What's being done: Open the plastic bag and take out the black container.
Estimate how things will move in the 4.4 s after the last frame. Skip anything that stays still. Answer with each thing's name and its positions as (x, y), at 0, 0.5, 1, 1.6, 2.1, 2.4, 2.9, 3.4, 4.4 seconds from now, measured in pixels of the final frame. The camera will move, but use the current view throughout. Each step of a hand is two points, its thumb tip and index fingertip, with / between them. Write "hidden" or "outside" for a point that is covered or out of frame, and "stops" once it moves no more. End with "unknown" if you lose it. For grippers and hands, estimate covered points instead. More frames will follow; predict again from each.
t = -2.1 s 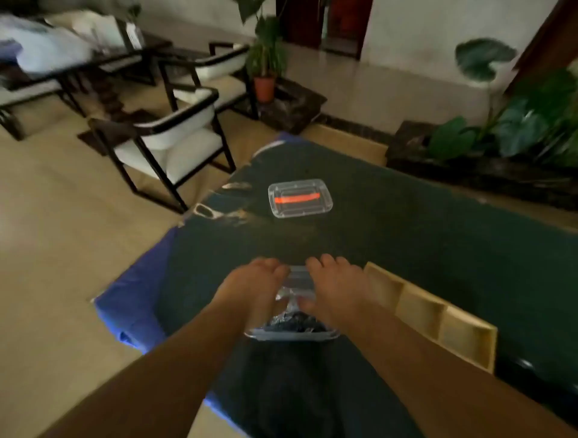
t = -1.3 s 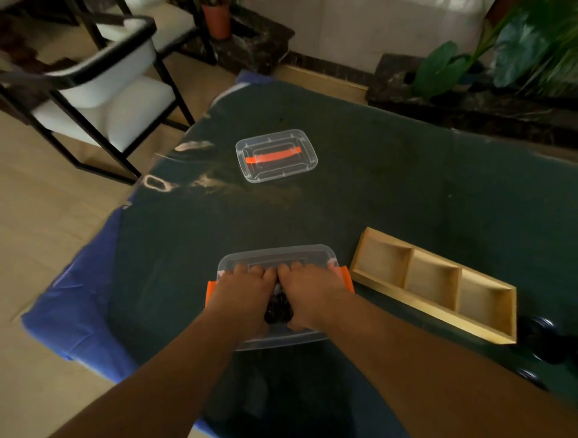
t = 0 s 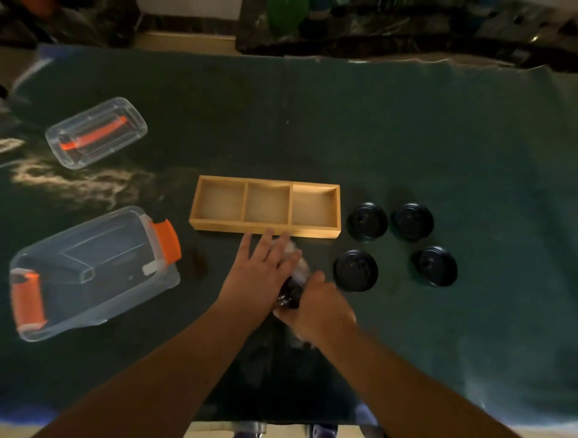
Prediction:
clear plastic bag: (294, 275) (283, 298) (275, 302) (264, 301) (267, 298) (271, 312) (255, 314) (279, 300) (298, 304)
left hand: (282, 297)/(297, 244) (276, 287)/(275, 267) (265, 288)/(263, 269) (261, 280)/(251, 278) (268, 292)/(255, 288) (267, 274)/(269, 285) (268, 276)/(253, 290) (238, 263)/(227, 282) (227, 244)/(238, 277)
right hand: (273, 312)/(311, 282) (306, 280)/(292, 274) (280, 274)/(279, 284) (268, 284)/(272, 290) (290, 292)/(276, 288) (282, 259)/(279, 282) (257, 290)/(263, 279) (323, 276)/(326, 256) (264, 319)/(268, 268)

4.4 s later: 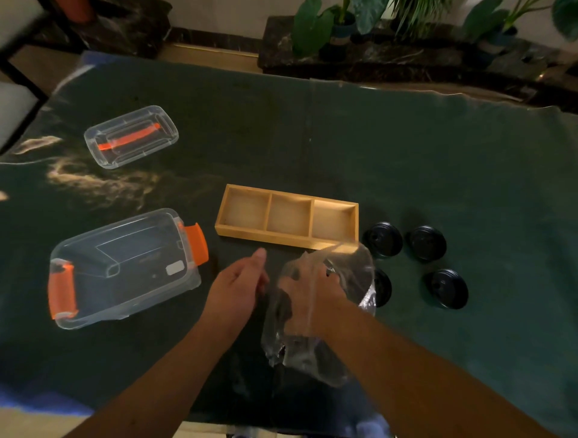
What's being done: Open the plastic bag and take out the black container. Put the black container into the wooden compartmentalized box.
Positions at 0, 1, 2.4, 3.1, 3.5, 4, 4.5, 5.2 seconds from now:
clear plastic bag: (318, 314) (287, 315) (297, 347) stops
stack of black lids: hidden (354, 226) (291, 251) (272, 217) (239, 192) (243, 205) stops
stack of black lids: hidden (318, 241) (263, 255) (229, 231) (205, 213) (222, 212) (294, 229) (281, 210)
stack of black lids: hidden (278, 258) (233, 256) (192, 240) (166, 217) (183, 211) (240, 219) (243, 239)
left hand: (259, 251)/(267, 283) (232, 300)/(226, 294) (258, 253)/(242, 226) (213, 239)/(207, 213) (184, 217)/(180, 195) (208, 222)/(197, 188) (257, 223)/(247, 196) (248, 225)/(248, 213)
right hand: (283, 326)/(287, 277) (329, 230)/(285, 234) (276, 237)/(288, 231) (259, 206)/(266, 200) (225, 210)/(238, 177) (250, 172)/(256, 169) (278, 210)/(280, 209) (264, 221)/(283, 178)

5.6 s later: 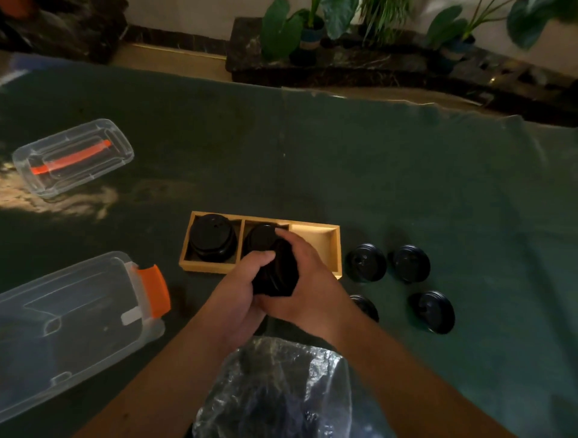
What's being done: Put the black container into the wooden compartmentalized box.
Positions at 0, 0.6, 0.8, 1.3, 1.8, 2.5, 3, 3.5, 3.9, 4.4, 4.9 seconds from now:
stack of black lids: (276, 269) (308, 243) (318, 249) stops
black cup lid: (365, 308) (365, 308) (365, 308) (355, 294) (344, 290) hidden hidden hidden hidden hidden hidden
black cup lid: (367, 262) (367, 262) (367, 262) (367, 262) (366, 258) (342, 284) hidden hidden hidden hidden hidden
black cup lid: (410, 264) (410, 264) (410, 264) (410, 264) (410, 264) (410, 264) (363, 277) (351, 281) hidden hidden hidden
black cup lid: (433, 312) (433, 312) (433, 312) (433, 312) (433, 312) (433, 312) (433, 312) (433, 310) (372, 274) (338, 272) (326, 235)
left hand: (277, 253)/(291, 248) (292, 269)/(290, 267) (290, 268)/(286, 272) (347, 294)/(347, 303) (317, 278)/(319, 273) (341, 276)/(344, 273) (356, 252)/(356, 269) (345, 282)/(345, 281) (349, 282)/(358, 277) (312, 259)/(322, 263) (320, 231)/(314, 215)
right hand: (255, 305)/(274, 229) (296, 266)/(314, 210) (324, 278)/(341, 261) (336, 331)/(339, 321) (372, 284)/(373, 279) (414, 282)/(415, 269) (364, 301)/(366, 297) (424, 325)/(429, 317) (368, 304)/(371, 300) (322, 291)/(335, 277) (338, 229)/(332, 236)

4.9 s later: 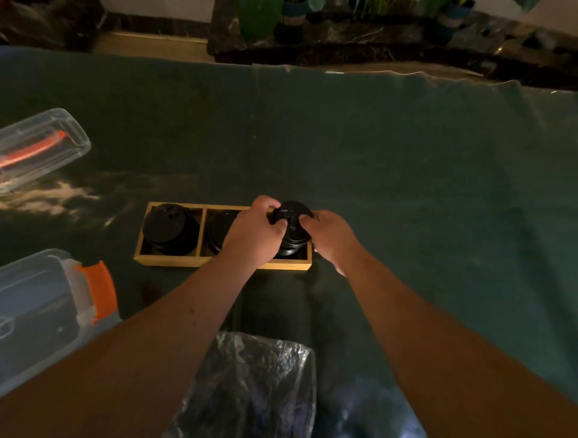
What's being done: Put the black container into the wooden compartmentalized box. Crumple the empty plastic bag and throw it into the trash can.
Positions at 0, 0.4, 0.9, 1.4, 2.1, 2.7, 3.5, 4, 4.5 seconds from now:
clear plastic bag: (251, 387) (251, 387) (251, 387) (233, 347) hidden hidden hidden hidden hidden
left hand: (283, 216)/(277, 200) (270, 225)/(264, 214) (232, 386)/(212, 409) (192, 362)/(174, 349) unknown
right hand: (304, 214)/(299, 222) (288, 220)/(291, 212) (242, 308)/(253, 288) (250, 336)/(250, 336) unknown

